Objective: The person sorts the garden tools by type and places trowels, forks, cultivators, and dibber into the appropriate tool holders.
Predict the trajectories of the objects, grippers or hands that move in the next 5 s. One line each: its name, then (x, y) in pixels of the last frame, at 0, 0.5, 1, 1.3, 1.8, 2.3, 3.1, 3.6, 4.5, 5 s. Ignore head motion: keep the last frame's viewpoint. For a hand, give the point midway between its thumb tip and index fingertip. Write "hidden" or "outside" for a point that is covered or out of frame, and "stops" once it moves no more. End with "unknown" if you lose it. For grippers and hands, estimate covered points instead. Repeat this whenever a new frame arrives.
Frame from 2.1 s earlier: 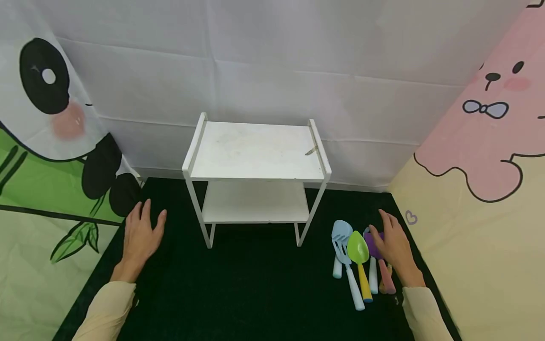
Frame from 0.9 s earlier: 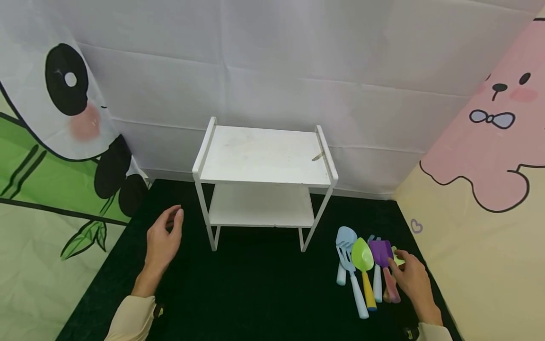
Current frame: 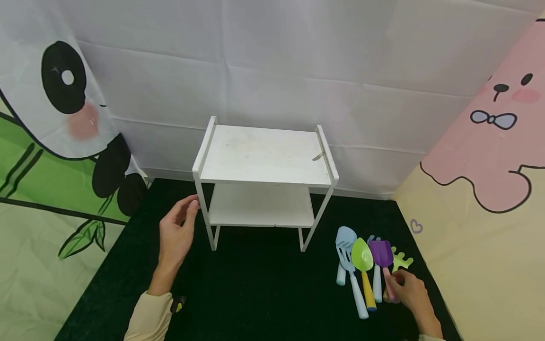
purple shovel with pink handle: (385, 268) (384, 268) (385, 269) (389, 268) (391, 264) (385, 259) (371, 254) (360, 254) (333, 242) (316, 224)
right hand: (380, 276) (377, 277) (379, 275) (383, 276) (386, 272) (379, 269) (366, 267) (357, 270) (336, 260) (317, 242)

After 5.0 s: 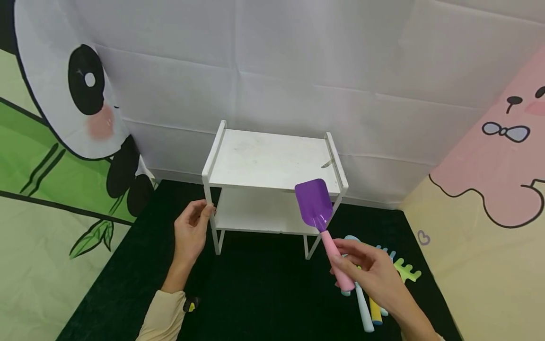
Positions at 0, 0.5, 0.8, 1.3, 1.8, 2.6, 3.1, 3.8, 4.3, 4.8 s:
purple shovel with pink handle: (324, 231) (306, 209) (296, 196) (285, 182) (277, 174) (261, 159) (251, 152) (246, 150) stops
right hand: (325, 249) (307, 226) (297, 212) (286, 195) (276, 182) (260, 164) (245, 159) (237, 159) (242, 159) (250, 169)

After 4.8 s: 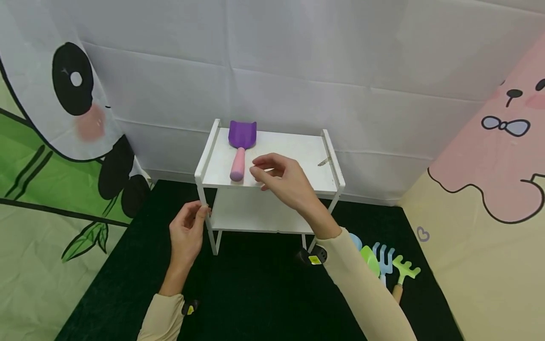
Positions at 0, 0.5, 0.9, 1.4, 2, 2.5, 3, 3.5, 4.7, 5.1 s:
green trowel with yellow handle: (371, 262) (371, 262) (371, 262) (371, 262) (371, 262) (371, 262) (371, 262) (371, 262) (371, 262) (371, 277)
right hand: (245, 168) (259, 184) (272, 200) (292, 220) (307, 240) (321, 255) (333, 265) (347, 276) (363, 293) (362, 296)

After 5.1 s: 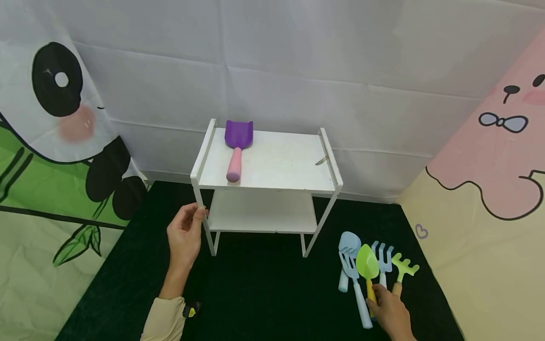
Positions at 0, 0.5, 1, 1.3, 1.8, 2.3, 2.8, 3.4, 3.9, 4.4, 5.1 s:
green trowel with yellow handle: (369, 279) (367, 282) (367, 286) (366, 287) (365, 281) (360, 274) (350, 268) (325, 261) (311, 258) (305, 243) (300, 220)
right hand: (362, 294) (361, 296) (363, 296) (364, 296) (363, 294) (363, 293) (358, 292) (349, 285) (338, 276) (328, 267) (313, 242)

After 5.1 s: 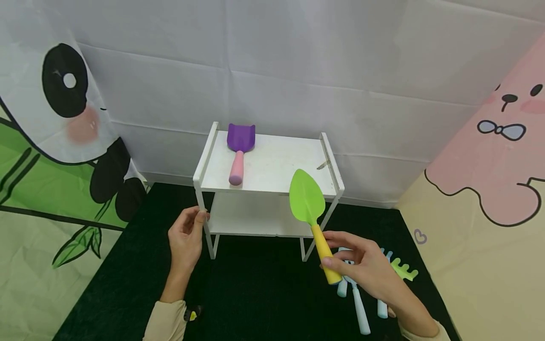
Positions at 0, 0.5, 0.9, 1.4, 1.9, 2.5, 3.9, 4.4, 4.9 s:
green trowel with yellow handle: (314, 225) (304, 207) (295, 190) (288, 175) (284, 168) (283, 159) (278, 154) stops
right hand: (315, 247) (304, 226) (296, 209) (289, 191) (282, 178) (277, 166) (272, 160) (281, 166) (287, 181)

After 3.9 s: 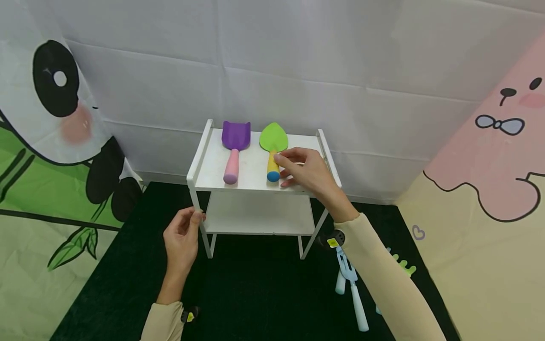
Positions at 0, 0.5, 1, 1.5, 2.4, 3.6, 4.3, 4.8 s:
right hand: (268, 159) (276, 164) (283, 180) (293, 203) (308, 234) (321, 266) (334, 280) (345, 288)

